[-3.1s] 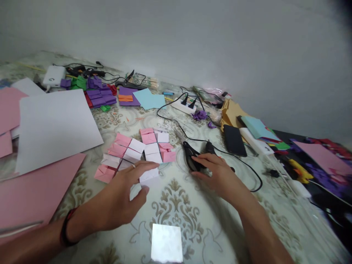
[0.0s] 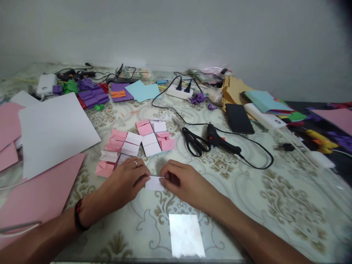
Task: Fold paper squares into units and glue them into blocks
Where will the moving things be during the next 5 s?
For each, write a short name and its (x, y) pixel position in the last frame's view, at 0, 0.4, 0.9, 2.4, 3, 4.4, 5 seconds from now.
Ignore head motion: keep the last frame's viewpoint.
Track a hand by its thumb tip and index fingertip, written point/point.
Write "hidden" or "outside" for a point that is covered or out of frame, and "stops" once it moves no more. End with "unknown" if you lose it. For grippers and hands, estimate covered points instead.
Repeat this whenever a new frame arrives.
left hand: (147, 175)/(148, 181) (144, 175)/(155, 181) (142, 173)/(152, 181) (145, 176)/(151, 174) (148, 182)/(152, 182) (149, 187)/(153, 183) (146, 174)/(148, 178)
right hand: (164, 180)/(163, 181) (163, 179)/(155, 181) (165, 179)/(156, 182) (164, 175)/(156, 172) (165, 179)/(160, 185) (159, 183)/(156, 186) (166, 172)/(165, 176)

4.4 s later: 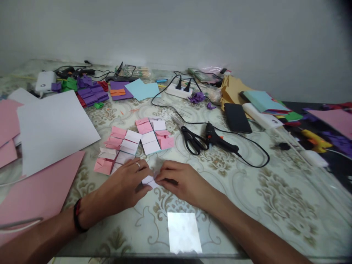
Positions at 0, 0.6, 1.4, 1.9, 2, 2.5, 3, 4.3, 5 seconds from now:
small white folded paper unit: (149, 181) (153, 175) (150, 176) (156, 180) (157, 181) (162, 183) (163, 186) (157, 196) (159, 188)
left hand: (148, 185)/(152, 181) (145, 172)/(147, 175) (149, 176)/(150, 174) (157, 181)/(150, 195) (155, 180)/(150, 196) (154, 181)/(146, 195) (153, 187)/(148, 196) (154, 190)/(143, 204) (152, 181)/(148, 190)
right hand: (158, 181)/(155, 184) (165, 170)/(163, 174) (153, 182)/(167, 188) (154, 187)/(165, 192) (156, 185)/(168, 190) (158, 185)/(168, 189) (157, 186)/(166, 192) (154, 194)/(160, 200) (160, 180)/(166, 190)

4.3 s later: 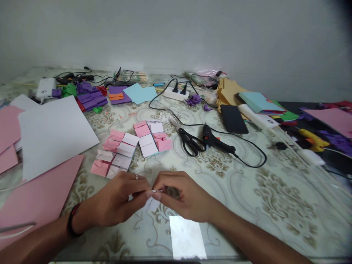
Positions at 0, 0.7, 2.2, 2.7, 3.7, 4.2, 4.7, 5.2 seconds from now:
small white folded paper unit: (155, 198) (157, 190) (150, 186) (146, 181) (153, 180) (155, 190) (153, 182) (152, 176)
left hand: (152, 192)/(141, 206) (150, 183)/(146, 192) (152, 189)/(146, 197) (148, 180)/(138, 189) (146, 174)/(145, 179) (150, 189)/(153, 189) (144, 178)/(147, 180) (141, 174)/(143, 176)
right hand: (152, 196)/(158, 201) (157, 181)/(164, 191) (156, 192)/(163, 194) (165, 182)/(163, 176) (159, 180)/(161, 181) (157, 193)/(159, 193) (163, 184)/(163, 186) (164, 182)/(163, 179)

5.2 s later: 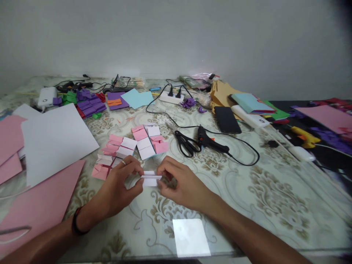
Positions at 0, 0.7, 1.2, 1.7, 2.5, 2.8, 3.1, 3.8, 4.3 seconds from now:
small white folded paper unit: (151, 179) (150, 183) (148, 181) (148, 183) (148, 185) (149, 183) (149, 184) (149, 188) (147, 194)
left hand: (140, 178)/(142, 179) (141, 182)/(139, 185) (143, 176)/(144, 181) (144, 183)/(151, 179) (145, 184)/(148, 185) (143, 182)/(143, 187) (145, 181)/(146, 186) (144, 186)/(145, 191) (140, 190)/(139, 196)
right hand: (162, 184)/(161, 181) (160, 185)/(159, 185) (153, 178)/(154, 181) (155, 181)/(153, 184) (156, 183)/(154, 185) (159, 185)/(155, 187) (155, 184)/(153, 185) (155, 189)/(153, 189) (165, 191)/(163, 191)

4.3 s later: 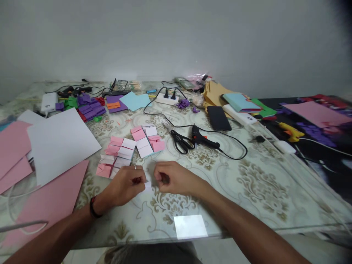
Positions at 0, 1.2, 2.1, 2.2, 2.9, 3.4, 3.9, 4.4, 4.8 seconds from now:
small white folded paper unit: (147, 186) (149, 182) (148, 183) (148, 184) (149, 180) (149, 183) (149, 178) (148, 179) (149, 183)
left hand: (140, 183)/(140, 188) (141, 180)/(145, 183) (141, 180)/(144, 185) (141, 181)/(144, 185) (140, 179)/(145, 180) (142, 182)/(144, 185) (137, 176)/(139, 179) (142, 177)/(144, 180) (141, 181)/(144, 184)
right hand: (162, 184)/(161, 183) (156, 182)/(153, 182) (153, 182)/(151, 183) (154, 183)/(152, 184) (158, 181)/(155, 182) (153, 182)/(152, 184) (161, 176)/(160, 177) (153, 178)/(153, 179) (155, 182)/(154, 183)

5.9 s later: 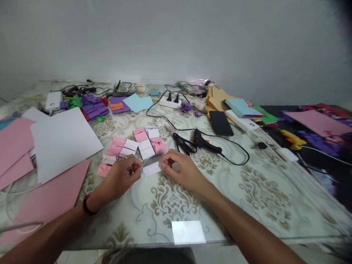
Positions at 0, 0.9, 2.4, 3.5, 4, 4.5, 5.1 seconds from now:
left hand: (139, 168)/(139, 172) (139, 168)/(140, 172) (142, 166)/(141, 171) (145, 175)/(151, 171) (145, 175)/(150, 173) (145, 171)/(150, 171) (149, 179)/(146, 178)
right hand: (162, 164)/(163, 167) (162, 165)/(162, 167) (159, 169)/(161, 169) (157, 168)/(160, 172) (157, 168)/(156, 169) (155, 175)/(154, 170) (154, 176)/(155, 171)

